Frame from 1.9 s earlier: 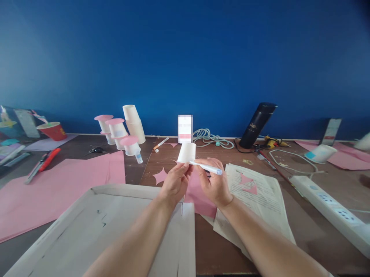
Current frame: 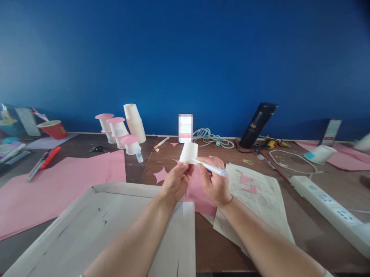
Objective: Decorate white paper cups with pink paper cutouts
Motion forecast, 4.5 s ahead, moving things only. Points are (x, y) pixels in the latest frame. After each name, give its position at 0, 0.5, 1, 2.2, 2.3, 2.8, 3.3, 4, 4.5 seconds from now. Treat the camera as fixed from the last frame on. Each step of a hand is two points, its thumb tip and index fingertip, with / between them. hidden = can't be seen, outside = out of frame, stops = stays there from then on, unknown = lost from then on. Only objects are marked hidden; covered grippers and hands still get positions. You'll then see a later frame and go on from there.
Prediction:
white and blue glue pen: (210, 167) (209, 166) (208, 166) (209, 165) (207, 166) (207, 166) (209, 166) (210, 164) (216, 159)
right hand: (201, 166)/(197, 161) (199, 166)/(196, 162) (199, 165)/(195, 161) (199, 166)/(195, 161) (199, 166)/(194, 161) (199, 165)/(195, 161) (201, 165)/(197, 161) (200, 165)/(197, 161) (210, 156)/(210, 152)

